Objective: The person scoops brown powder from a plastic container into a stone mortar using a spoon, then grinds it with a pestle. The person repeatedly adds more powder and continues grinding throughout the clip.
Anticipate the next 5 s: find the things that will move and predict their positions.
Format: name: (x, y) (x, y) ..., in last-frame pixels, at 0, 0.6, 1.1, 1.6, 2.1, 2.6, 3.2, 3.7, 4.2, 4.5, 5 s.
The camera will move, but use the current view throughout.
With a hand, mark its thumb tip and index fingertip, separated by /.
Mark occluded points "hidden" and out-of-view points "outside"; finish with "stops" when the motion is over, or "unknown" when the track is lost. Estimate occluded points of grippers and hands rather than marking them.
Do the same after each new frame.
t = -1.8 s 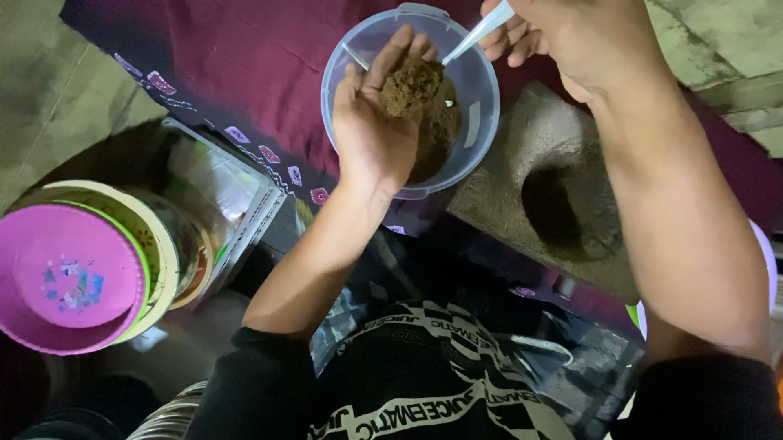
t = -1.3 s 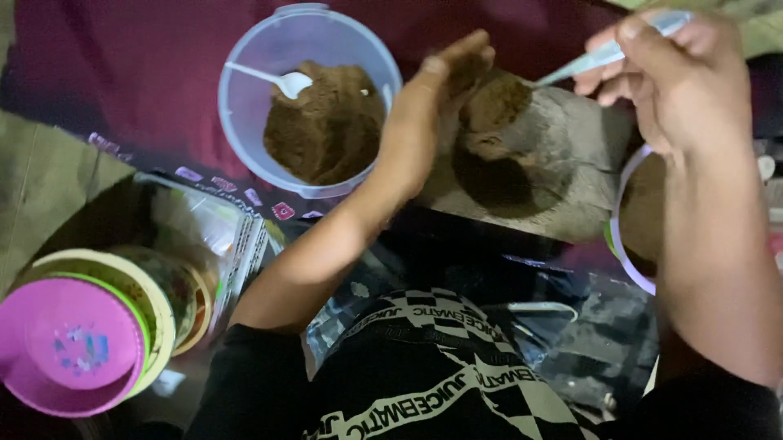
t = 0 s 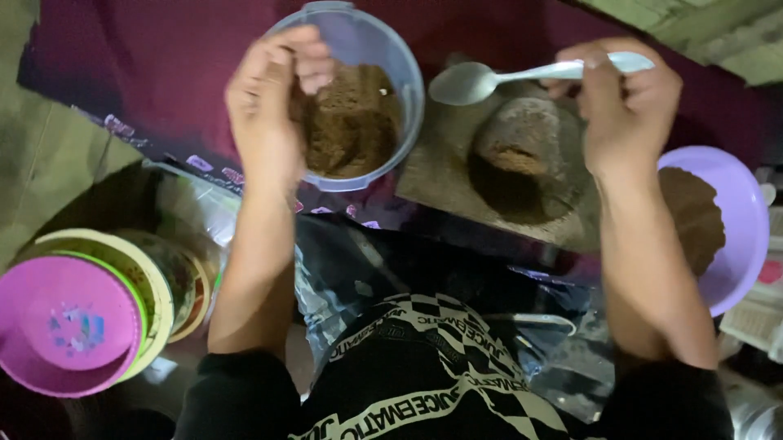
metal spoon: (532, 75) (333, 88) (333, 90) (339, 29) (401, 41) (606, 148) (605, 178) (615, 169) (529, 72) (358, 73) (312, 102)
left hand: (282, 51)/(310, 33) (219, 63)/(243, 50) (209, 60)/(235, 45) (209, 77)/(246, 32) (302, 64)/(358, 29) (554, 133)/(555, 128) (529, 137)/(542, 136) (552, 140)/(548, 138) (288, 42)/(354, 27) (165, 59)/(217, 29) (161, 69)/(201, 37)
right hand: (586, 51)/(566, 57) (329, 84)/(344, 97) (341, 53)/(334, 77) outside outside (641, 153)/(633, 157) (616, 185)/(605, 179) (638, 177)/(626, 169) (589, 46)/(567, 56) (361, 58)/(359, 60) (313, 79)/(327, 94)

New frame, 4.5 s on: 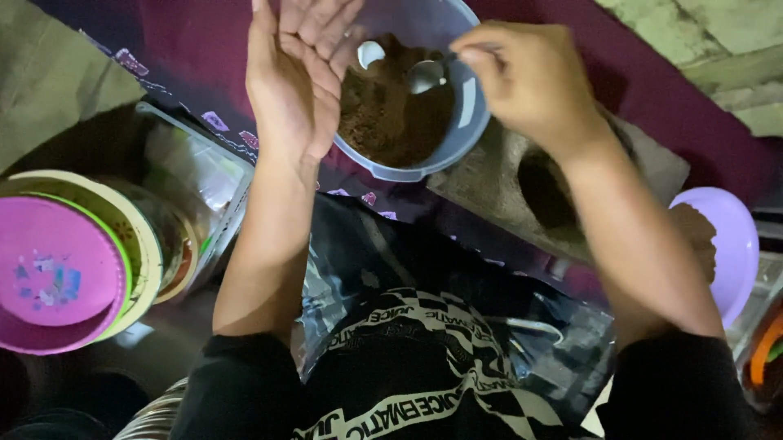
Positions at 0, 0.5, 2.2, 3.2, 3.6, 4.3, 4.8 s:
metal spoon: (450, 61) (371, 79) (606, 84) (664, 186) (623, 109) (349, 113) (385, 91)
left hand: (258, 5)/outside (251, 15)/outside (540, 54)/(594, 53) (587, 153)/(587, 141) (487, 31)/(509, 29) outside outside
right hand: (462, 46)/(453, 47) (377, 55)/(390, 74) (719, 65)/(684, 65) (694, 207)/(682, 196) (696, 97)/(664, 100) (366, 101)/(350, 110) (379, 68)/(386, 84)

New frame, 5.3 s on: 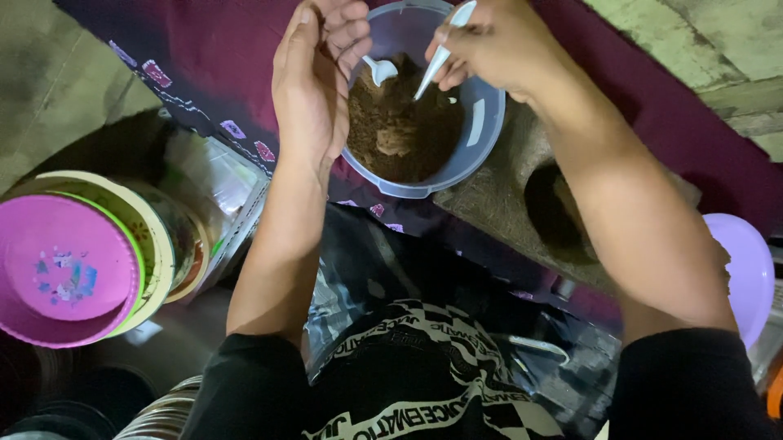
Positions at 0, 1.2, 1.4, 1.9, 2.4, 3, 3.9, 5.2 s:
metal spoon: (428, 77) (659, 195) (651, 226) (653, 230) (681, 179) (413, 94) (408, 96) (692, 133)
left hand: (307, 18)/(344, 3) (589, 116)/(609, 123) (652, 182)/(628, 169) (640, 164)/(622, 170) (513, 71)/(567, 74) (273, 16)/outside (302, 31)/outside (581, 81)/(643, 95)
right hand: (437, 31)/(429, 55) (689, 196)/(663, 183) (671, 247)/(653, 228) (681, 244)/(669, 232) (757, 184)/(722, 176) (429, 80)/(418, 82) (414, 75)/(412, 90) (781, 92)/(732, 108)

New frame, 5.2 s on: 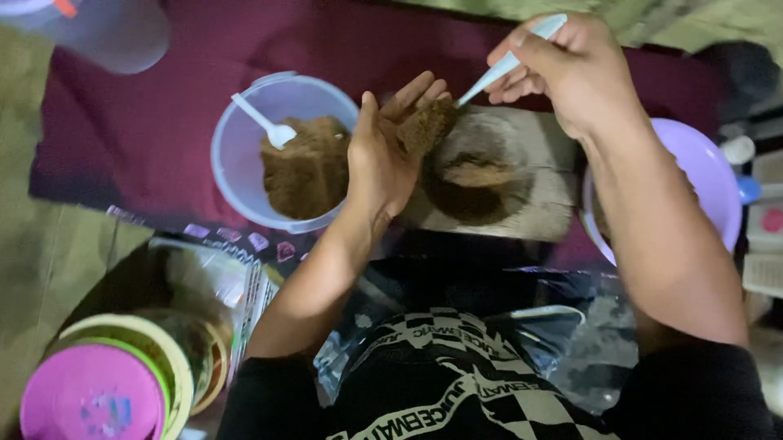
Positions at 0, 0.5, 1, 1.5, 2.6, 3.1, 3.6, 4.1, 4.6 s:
metal spoon: (477, 88) (505, 162) (527, 165) (357, 118) (279, 127) (277, 88) (421, 84) (523, 159) (539, 152)
left hand: (367, 93)/(429, 79) (461, 135)/(464, 123) (456, 127)/(465, 118) (222, 116)/(246, 100) (139, 139)/(174, 114) (178, 142)/(225, 96) (298, 107)/(366, 78) (470, 146)/(447, 160) (465, 143)/(466, 143)
right hand: (509, 33)/(492, 58) (520, 179)/(503, 175) (547, 171)/(532, 165) (381, 96)/(373, 100) (272, 97)/(272, 110) (290, 28)/(287, 57) (443, 30)/(437, 48) (533, 173)/(525, 169) (576, 162)/(565, 158)

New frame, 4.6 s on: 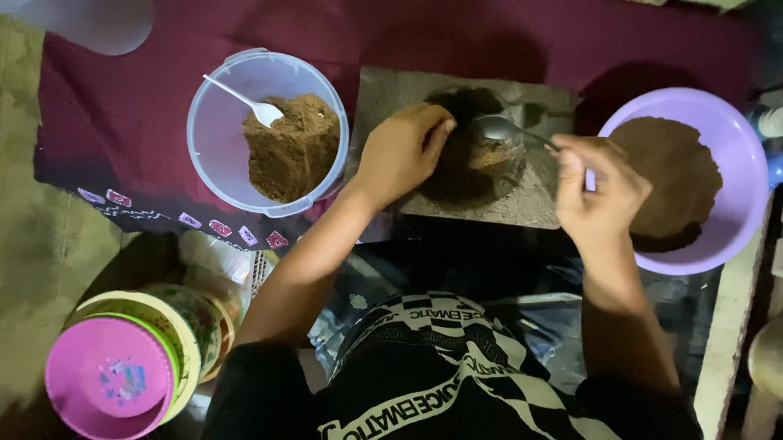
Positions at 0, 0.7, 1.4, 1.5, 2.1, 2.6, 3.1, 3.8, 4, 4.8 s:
metal spoon: (529, 136) (273, 98) (273, 132) (274, 133) (255, 109) (235, 76) (360, 59) (512, 153) (515, 152) (498, 144)
left hand: (449, 125)/(451, 126) (125, 119)/(165, 83) (87, 137)/(114, 106) (87, 137)/(116, 107) (94, 134)/(121, 94) (170, 129)/(203, 89) (241, 98)/(298, 62) (426, 123)/(447, 97) (433, 124)/(453, 100) (435, 146)/(434, 133)
right hand: (568, 148)/(558, 143) (294, 76)/(289, 79) (266, 125)/(274, 134) (265, 127)/(275, 137) (241, 69)/(247, 87) (229, 7)/(234, 34) outside/(379, 14) (527, 168)/(516, 161) (530, 168)/(520, 159) (531, 174)/(523, 162)

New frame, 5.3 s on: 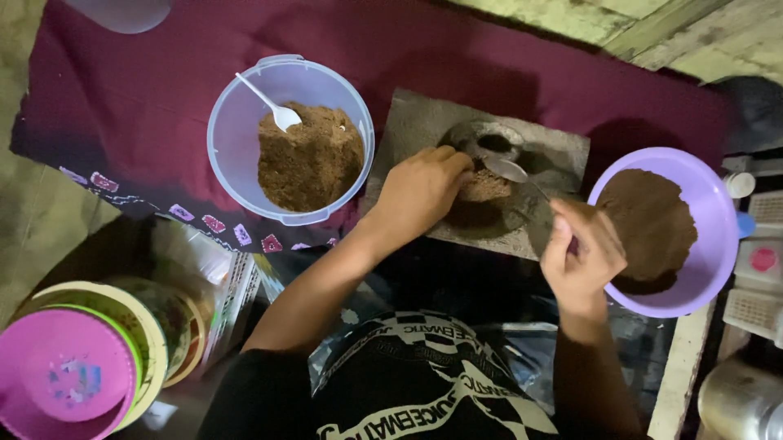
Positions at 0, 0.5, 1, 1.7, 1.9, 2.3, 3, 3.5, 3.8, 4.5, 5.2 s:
metal spoon: (538, 188) (361, 124) (296, 137) (298, 79) (332, 96) (402, 131) (524, 193) (504, 185) (532, 197) hidden hidden
left hand: (468, 175)/(463, 170) (184, 113)/(225, 82) (146, 119)/(179, 86) (128, 122)/(155, 80) (147, 120)/(181, 78) (190, 111)/(227, 73) (497, 147)/(515, 134) (447, 145)/(456, 113) (442, 157)/(455, 115) (360, 223)/(374, 205) (187, 162)/(182, 141)
right hand: (565, 214)/(555, 202) (388, 110)/(379, 112) (292, 125)/(305, 127) (318, 34)/(302, 53) unknown

